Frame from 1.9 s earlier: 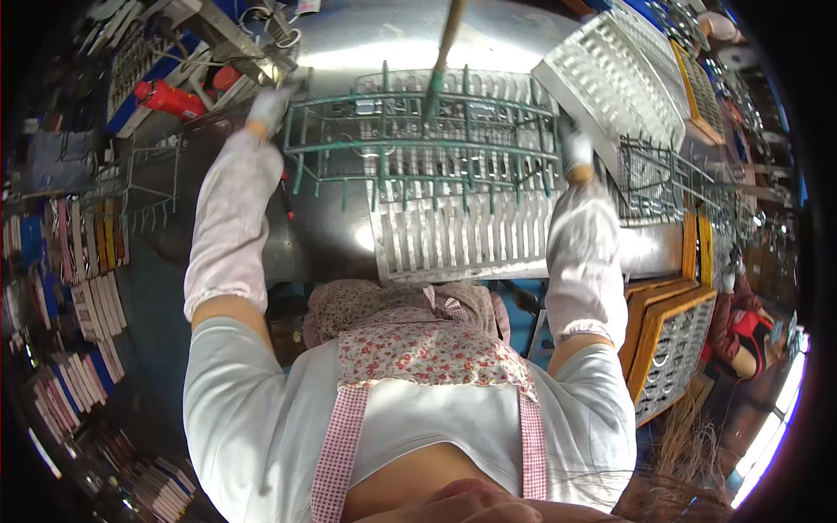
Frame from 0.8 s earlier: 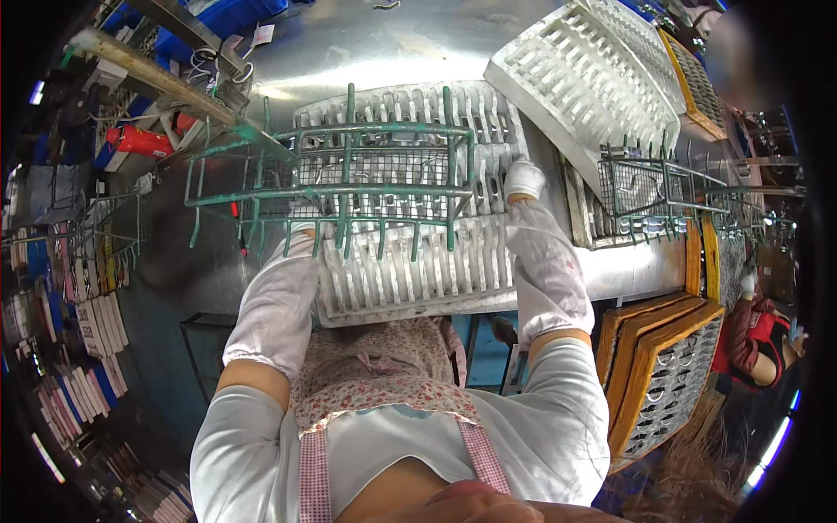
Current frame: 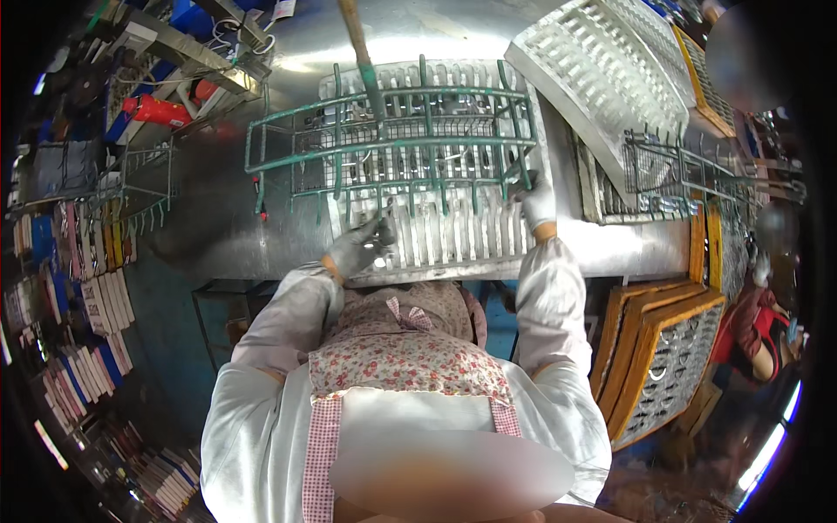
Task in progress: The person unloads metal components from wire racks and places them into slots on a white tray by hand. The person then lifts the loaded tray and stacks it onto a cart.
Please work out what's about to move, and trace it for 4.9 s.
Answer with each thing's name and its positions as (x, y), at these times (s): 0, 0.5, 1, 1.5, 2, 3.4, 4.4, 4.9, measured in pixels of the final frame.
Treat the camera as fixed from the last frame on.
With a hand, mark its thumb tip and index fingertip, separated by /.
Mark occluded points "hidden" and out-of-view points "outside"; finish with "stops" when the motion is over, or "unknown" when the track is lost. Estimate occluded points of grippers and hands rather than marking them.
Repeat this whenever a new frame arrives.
white slotted tray: (435, 170) (435, 170) (435, 170) (435, 170) (435, 170) (422, 173) (403, 178) (393, 180)
bunch of chrome handles: (382, 235) (400, 253) (375, 251) (349, 254) (386, 248) hidden hidden hidden
curved chrome handle: hidden (417, 249) (493, 266) (490, 171) hidden hidden hidden hidden
left hand: (378, 221)/(388, 222) (411, 255)/(420, 241) (376, 253)/(389, 240) (349, 238)/(366, 237) (392, 243)/(407, 251) (337, 201)/(349, 207) (331, 229)/(335, 224) (360, 223)/(357, 228)
right hand: (512, 185)/(519, 180) (420, 248)/(430, 244) (509, 243)/(518, 237) (510, 181)/(519, 168) (384, 266)/(407, 262) (451, 206)/(461, 185) (467, 273)/(467, 260) (471, 181)/(477, 183)

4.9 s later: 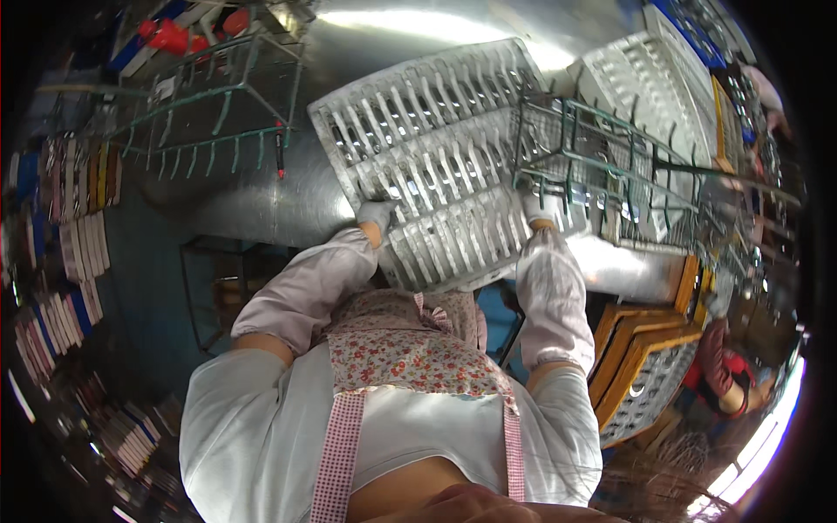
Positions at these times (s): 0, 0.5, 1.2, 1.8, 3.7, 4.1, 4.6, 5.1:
white slotted tray: (442, 167) (461, 163) (451, 162) stops
bunch of chrome handles: hidden hidden (390, 211) (239, 102) (338, 210) (188, 138) (282, 38) hidden
bunch of chrome handles: hidden hidden (471, 187) (301, 99) outside (365, 26) hidden hidden
left hand: (401, 204)/(395, 208) (395, 208)/(386, 208) (395, 207)/(401, 208) (229, 113)/(228, 105) (342, 207)/(354, 202) (191, 140)/(195, 139) (281, 47)/(283, 50) (320, 92)/(322, 87)
right hand: (522, 189)/(525, 191) (509, 184)/(513, 180) (463, 192)/(465, 190) (313, 94)/(319, 88) outside (379, 38)/(381, 24) (404, 63)/(391, 62) (416, 81)/(403, 79)

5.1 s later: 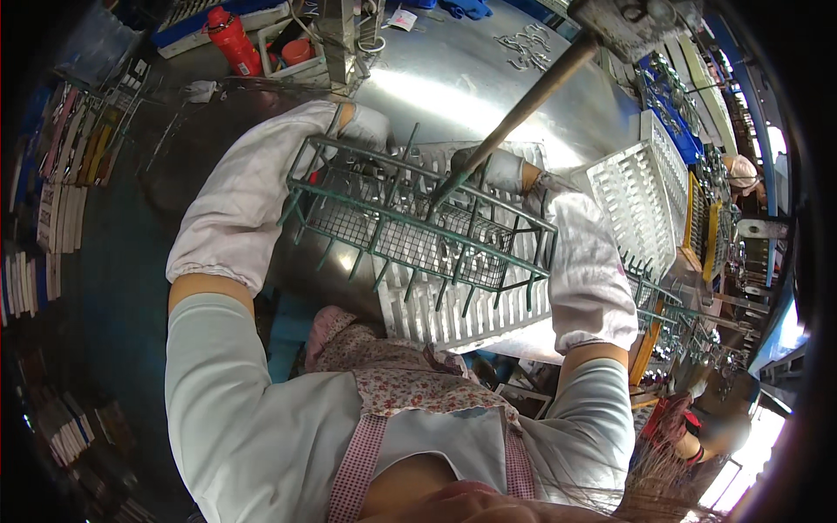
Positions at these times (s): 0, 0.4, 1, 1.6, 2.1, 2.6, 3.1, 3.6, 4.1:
curved chrome handle: hidden hidden hidden hidden hidden hidden (504, 331) (497, 298) (495, 281)
bunch of chrome handles: hidden hidden hidden hidden hidden hidden hidden (401, 253) (366, 259)
left hand: (377, 165)/(375, 158) (378, 161)/(375, 154) (383, 167)/(382, 164) (370, 99)/(383, 103) (430, 246)/(429, 249) (436, 240)/(432, 245) (440, 242)/(435, 247) (404, 254)/(409, 248) (365, 254)/(369, 250)
right hand: (464, 180)/(452, 174) (471, 160)/(472, 149) (474, 189)/(470, 189) (548, 222)/(550, 216) (493, 243)/(498, 235) (488, 249)/(493, 240) (503, 330)/(509, 323) (505, 299)/(494, 287) (509, 284)/(495, 281)

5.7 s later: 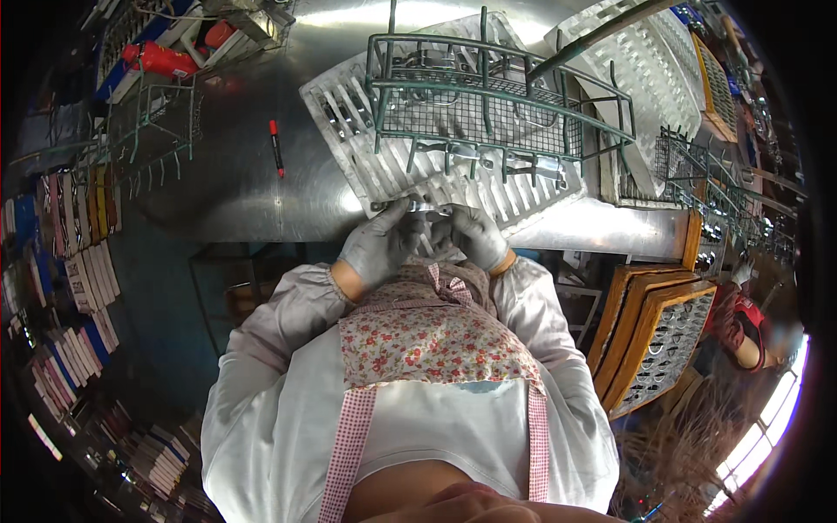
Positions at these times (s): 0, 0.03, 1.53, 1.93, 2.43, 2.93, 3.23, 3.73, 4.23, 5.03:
white slotted tray: (445, 131) (445, 131) (433, 137) (430, 151) (416, 105) (405, 141) (397, 145) (386, 146) (363, 141) (363, 141)
left hand: (397, 200)/(413, 201) (401, 200)/(417, 202) (339, 168)/(334, 155) (329, 172)/(333, 148) (371, 179)/(362, 141) (323, 177)/(299, 158) (311, 180)/(288, 173) (277, 197)/(281, 198) (304, 204)/(298, 207) (350, 198)/(339, 194)
right hand: (462, 201)/(433, 204) (459, 207)/(436, 211) (517, 224)/(522, 231) (519, 253)/(520, 260) (503, 174)/(513, 174) (490, 246)/(516, 243) (513, 228)/(522, 229) (497, 240)/(513, 243) (481, 231)/(491, 234) (212, 170)/(215, 161)

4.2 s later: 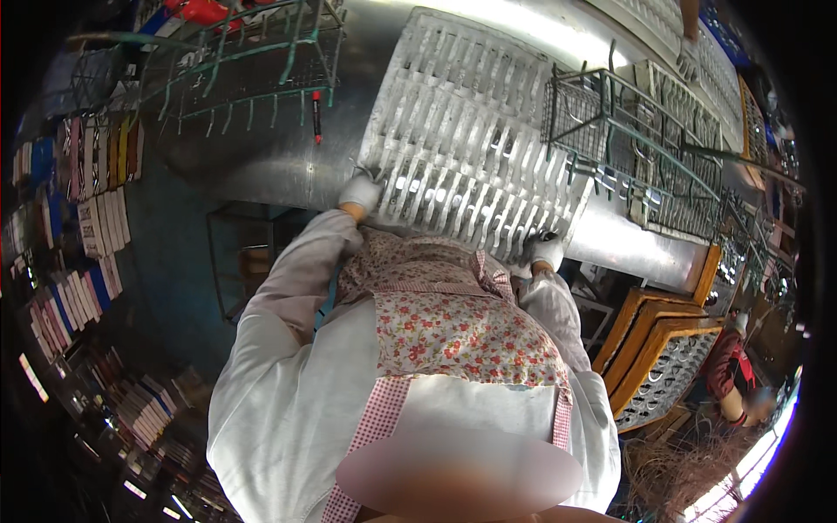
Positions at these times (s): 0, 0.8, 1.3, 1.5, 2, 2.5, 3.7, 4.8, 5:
bunch of chrome handles: hidden hidden (229, 151) (262, 75) (325, 175) (414, 180) (190, 119) (356, 33) (361, 36)
left hand: (386, 177)/(376, 179) (425, 180)/(412, 173) (261, 157)/(252, 146) (245, 90)/(242, 87) (323, 208)/(328, 192) (417, 181)/(401, 182) (197, 121)/(202, 120) (345, 65)/(341, 55) (344, 65)/(340, 55)
right hand: (538, 234)/(545, 238) (339, 125)/(343, 116) (346, 135)/(332, 120) (427, 196)/(411, 189) (539, 221)/(544, 223) (531, 229)/(536, 233) (396, 7)/outside (433, 51)/(430, 45) (426, 60)/(433, 51)

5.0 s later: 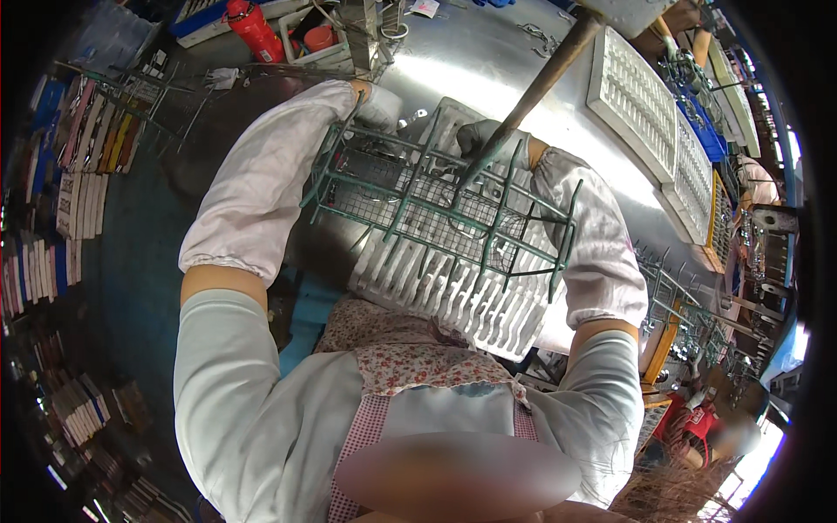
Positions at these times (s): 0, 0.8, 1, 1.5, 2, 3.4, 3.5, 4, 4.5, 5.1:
bunch of chrome handles: (408, 120) (321, 106) (330, 192) (417, 264) (427, 268) (401, 272) (408, 273) (413, 272) (417, 271) (183, 185)
green wire hanging rack: (442, 203) (459, 185) (500, 188) stops
left hand: (385, 147)/(382, 133) (334, 87)/(329, 98) (331, 188)/(325, 197) (426, 274)/(410, 263) (439, 279)/(423, 271) (410, 253)/(416, 256) (417, 256)/(421, 259) (432, 269)/(418, 269) (426, 267)/(425, 265) (192, 195)/(185, 201)
right hand: (462, 163)/(469, 155) (588, 176)/(584, 170) (533, 290)/(534, 291) (493, 311)/(496, 315) (484, 309)/(492, 313) (513, 245)/(497, 253) (508, 249)/(490, 257) (472, 306)/(477, 307) (460, 303)/(466, 300) (457, 283)/(467, 283)

